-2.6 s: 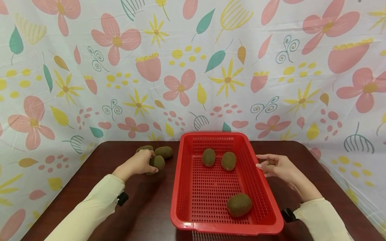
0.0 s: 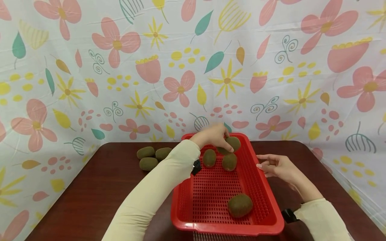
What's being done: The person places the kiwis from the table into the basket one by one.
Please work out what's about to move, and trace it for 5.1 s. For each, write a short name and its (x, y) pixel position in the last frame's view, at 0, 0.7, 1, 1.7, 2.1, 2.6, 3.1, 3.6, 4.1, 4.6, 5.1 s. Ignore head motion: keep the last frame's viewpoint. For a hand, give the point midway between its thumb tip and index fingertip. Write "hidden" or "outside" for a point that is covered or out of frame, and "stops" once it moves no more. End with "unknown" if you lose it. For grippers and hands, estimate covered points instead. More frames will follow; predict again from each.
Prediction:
brown kiwi: (230, 145) (232, 165) (232, 173) (232, 180) (233, 180) (235, 184) stops
left hand: (237, 146) (240, 168) (239, 171) (239, 177) (239, 178) (239, 179) (237, 170) (222, 146) (189, 135) (165, 147) (157, 159)

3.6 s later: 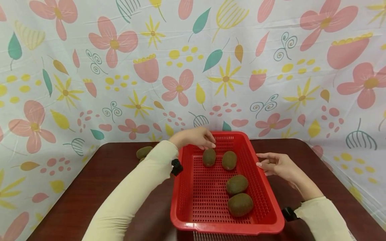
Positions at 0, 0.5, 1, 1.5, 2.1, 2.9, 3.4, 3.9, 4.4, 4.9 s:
brown kiwi: (148, 164) (148, 164) (148, 164) (148, 164) (149, 161) (150, 158) (156, 148) (164, 139) (178, 135) (202, 139)
left hand: (221, 145) (188, 134) (165, 147) (157, 159) (157, 161) (157, 160) (164, 149) (173, 138) (186, 132) (210, 140)

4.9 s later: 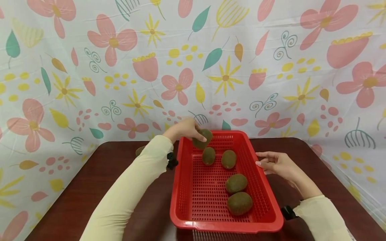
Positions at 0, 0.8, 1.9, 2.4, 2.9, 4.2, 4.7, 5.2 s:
brown kiwi: (202, 139) (217, 164) (218, 173) stops
left hand: (210, 139) (225, 161) (227, 164) (221, 167) (210, 147) (172, 150) stops

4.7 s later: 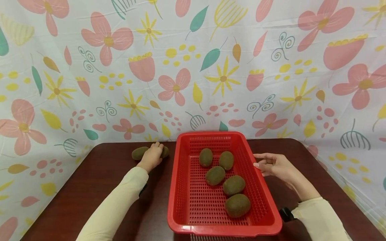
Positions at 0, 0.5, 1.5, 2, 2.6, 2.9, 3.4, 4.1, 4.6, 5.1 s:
brown kiwi: (160, 153) (160, 151) (163, 141) (168, 136) (192, 139) (205, 153) (215, 175) (212, 204) (213, 212) (210, 216)
left hand: (169, 153) (168, 154) (170, 141) (176, 134) (200, 138) (213, 152) (221, 175) (221, 201) (222, 208) (220, 212)

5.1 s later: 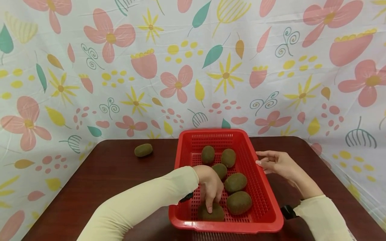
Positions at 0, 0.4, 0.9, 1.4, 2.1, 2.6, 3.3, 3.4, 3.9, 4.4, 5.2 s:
brown kiwi: (144, 150) (144, 150) (144, 150) (144, 150) (144, 150) (144, 150) (144, 149) (144, 148) (144, 148) (144, 147) (150, 133)
left hand: (222, 209) (219, 204) (217, 180) (197, 143) (156, 131) (151, 142) (152, 149) (152, 150) (151, 149) (151, 147) (158, 134)

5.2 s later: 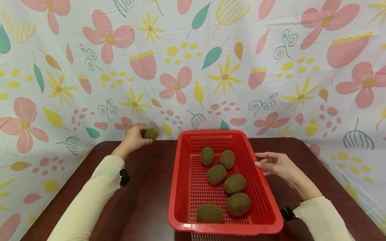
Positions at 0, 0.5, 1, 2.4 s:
brown kiwi: (150, 135) (169, 133) (192, 143) (205, 192)
left hand: (157, 135) (175, 133) (199, 143) (214, 187)

